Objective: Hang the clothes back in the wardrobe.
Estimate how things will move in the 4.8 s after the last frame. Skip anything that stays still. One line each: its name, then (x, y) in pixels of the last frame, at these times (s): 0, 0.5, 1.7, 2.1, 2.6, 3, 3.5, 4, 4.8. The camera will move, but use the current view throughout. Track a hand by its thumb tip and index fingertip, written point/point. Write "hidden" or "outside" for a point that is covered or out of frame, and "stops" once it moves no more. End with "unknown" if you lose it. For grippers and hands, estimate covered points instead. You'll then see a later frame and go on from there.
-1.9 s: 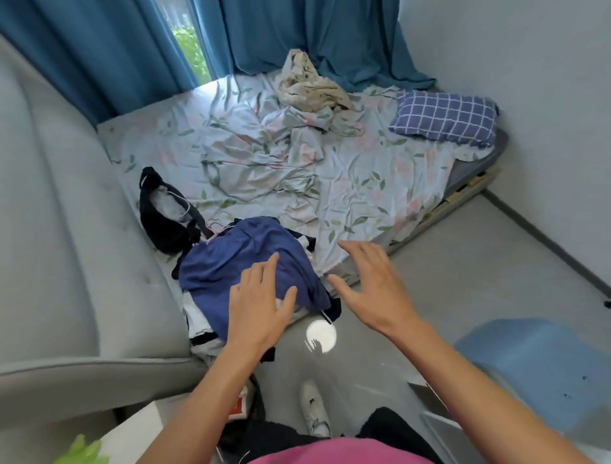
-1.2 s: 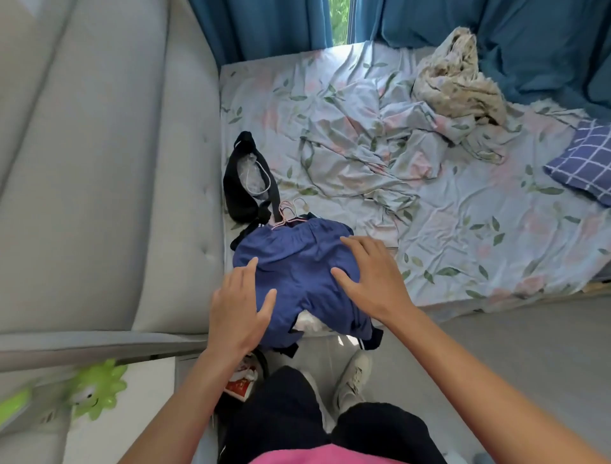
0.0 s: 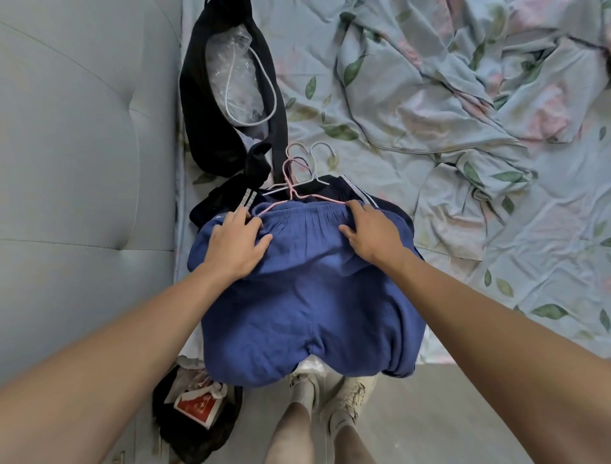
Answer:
blue pants on pink hanger: (310, 289) (310, 299) (314, 292) (318, 295) (334, 313) outside hidden hidden hidden
navy striped track pants on white hanger: (315, 191) (315, 191) (328, 191) (343, 199) (388, 224) outside hidden hidden hidden
left hand: (267, 235)/(255, 233) (265, 248)/(257, 248) (271, 217)/(274, 211) (285, 223)/(282, 221) (305, 242)/(304, 246) (379, 406)/(351, 408) unknown
right hand: (343, 227)/(349, 214) (351, 237)/(361, 224) (362, 222)/(366, 193) (372, 226)/(376, 202) (416, 243)/(409, 224) (583, 373)/outside unknown

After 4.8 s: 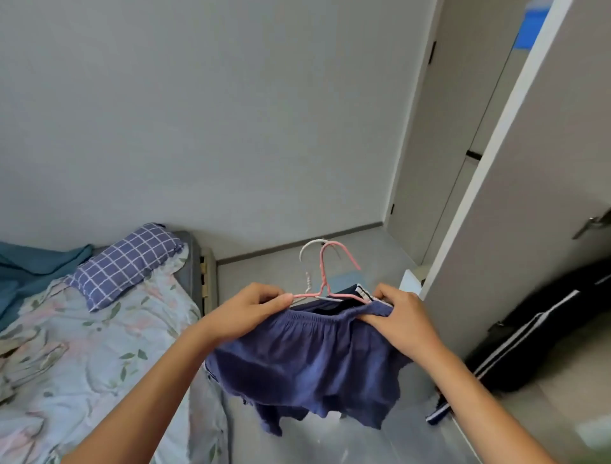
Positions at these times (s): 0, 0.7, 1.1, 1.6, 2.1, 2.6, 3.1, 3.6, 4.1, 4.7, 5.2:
blue pants on pink hanger: (310, 364) (309, 436) outside outside outside outside outside outside outside outside outside
navy striped track pants on white hanger: (334, 304) (233, 429) outside outside outside outside outside outside outside outside outside
left hand: (295, 295)/(276, 316) (384, 363)/(366, 376) (488, 443)/(480, 459) outside outside outside outside outside outside outside (606, 289)/(608, 292)
right hand: (358, 311)/(375, 309) (479, 414)/(512, 401) outside outside outside outside outside outside outside outside outside

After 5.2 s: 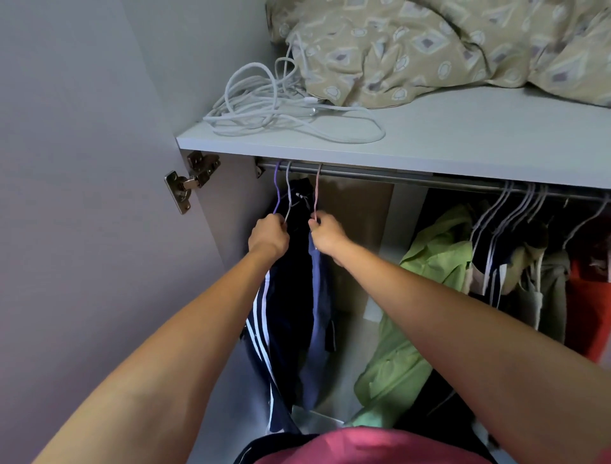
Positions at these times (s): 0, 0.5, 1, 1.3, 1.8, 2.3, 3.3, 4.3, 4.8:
blue pants on pink hanger: (318, 316) (301, 302) (311, 243) stops
navy striped track pants on white hanger: (288, 311) (282, 276) stops
navy striped track pants on purple hanger: (256, 330) (266, 333) (272, 366) stops
left hand: (279, 231)/(284, 232) (267, 249)/(270, 237) (231, 314)/(222, 292) outside/(144, 436) unknown
right hand: (312, 220)/(309, 221) (307, 227)/(308, 222) (289, 281)/(290, 260) (241, 370)/(231, 339) unknown

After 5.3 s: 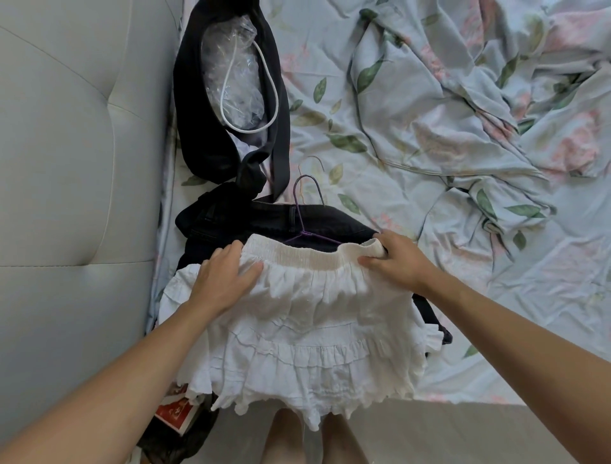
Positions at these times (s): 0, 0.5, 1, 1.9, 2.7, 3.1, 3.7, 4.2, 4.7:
white ruffled skirt on purple hanger: (305, 325) (319, 326) (331, 322) (432, 413) hidden hidden hidden hidden hidden
black shorts on peach hanger: (305, 222) (320, 222) (350, 218) (537, 317) hidden hidden hidden hidden hidden
left hand: (259, 262)/(239, 268) (288, 247)/(273, 247) (300, 230)/(290, 230) (409, 321)/(382, 313) unknown
right hand: (359, 259)/(368, 258) (403, 272)/(413, 272) (401, 251)/(411, 249) outside unknown

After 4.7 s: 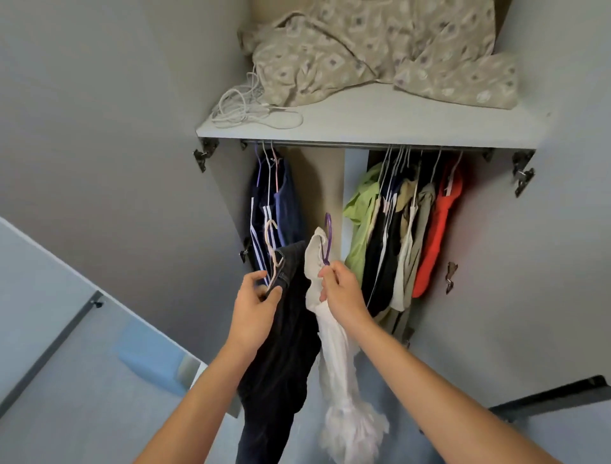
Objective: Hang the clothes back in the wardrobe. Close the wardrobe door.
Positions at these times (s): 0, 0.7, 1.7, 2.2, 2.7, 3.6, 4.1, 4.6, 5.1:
white ruffled skirt on purple hanger: (339, 354) (319, 270) (327, 242) (320, 246) (307, 236) (318, 215) stops
black shorts on peach hanger: (282, 359) (267, 261) (297, 232) (291, 235) (286, 226) (292, 216) stops
left hand: (277, 287)/(271, 275) (289, 203)/(288, 207) (300, 172)/(303, 177) (291, 174)/(293, 177) (292, 184)/(289, 185) (290, 214)/(291, 201) (317, 229)/(320, 216) (431, 281)/(434, 256) outside
right hand: (328, 272)/(322, 282) (322, 204)/(316, 211) (324, 165)/(321, 168) (317, 174)/(315, 179) (303, 179)/(303, 176) (317, 211)/(326, 200) (354, 240)/(362, 226) (444, 332)/(456, 307) (574, 415)/outside

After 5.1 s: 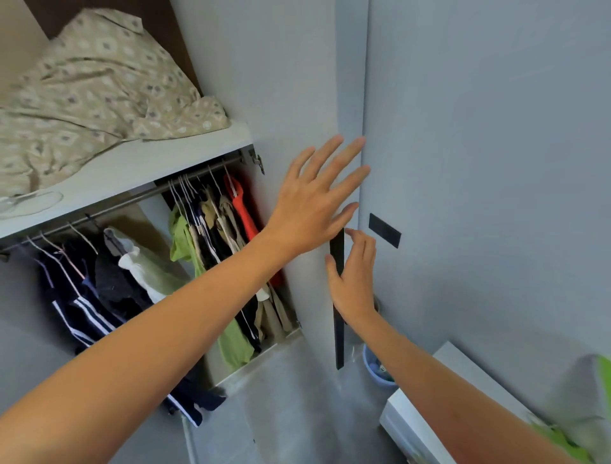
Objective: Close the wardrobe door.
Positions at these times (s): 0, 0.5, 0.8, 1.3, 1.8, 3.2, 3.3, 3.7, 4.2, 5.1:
navy striped track pants on white hanger: (94, 314) (94, 314) (94, 314) (94, 314) (94, 314) (94, 314) (94, 314) (94, 314) (164, 370) (159, 357)
navy striped track pants on purple hanger: (69, 320) (69, 320) (69, 320) (69, 320) (69, 320) (69, 320) (69, 320) (69, 320) (147, 386) (141, 370)
grey wardrobe door with black handle: (301, 144) (284, 124) (242, 163) (197, 168) (201, 172) (215, 230) stops
left hand: (353, 199)/(358, 168) (312, 200)/(312, 180) (248, 221)/(238, 196) (140, 224)/(123, 177) (117, 203)/(104, 159) (133, 342)/(111, 330) (138, 369)/(116, 360) (184, 408)/(170, 409) (196, 407)/(187, 415) (190, 375)/(188, 375)
right hand: (329, 257)/(345, 232) (320, 248)/(323, 234) (266, 259)/(267, 261) (164, 251)/(172, 259) (141, 228)/(150, 237) (180, 330)/(174, 318) (182, 348)/(177, 336) (200, 386)/(197, 376) (201, 403)/(204, 388) (199, 365)/(191, 366)

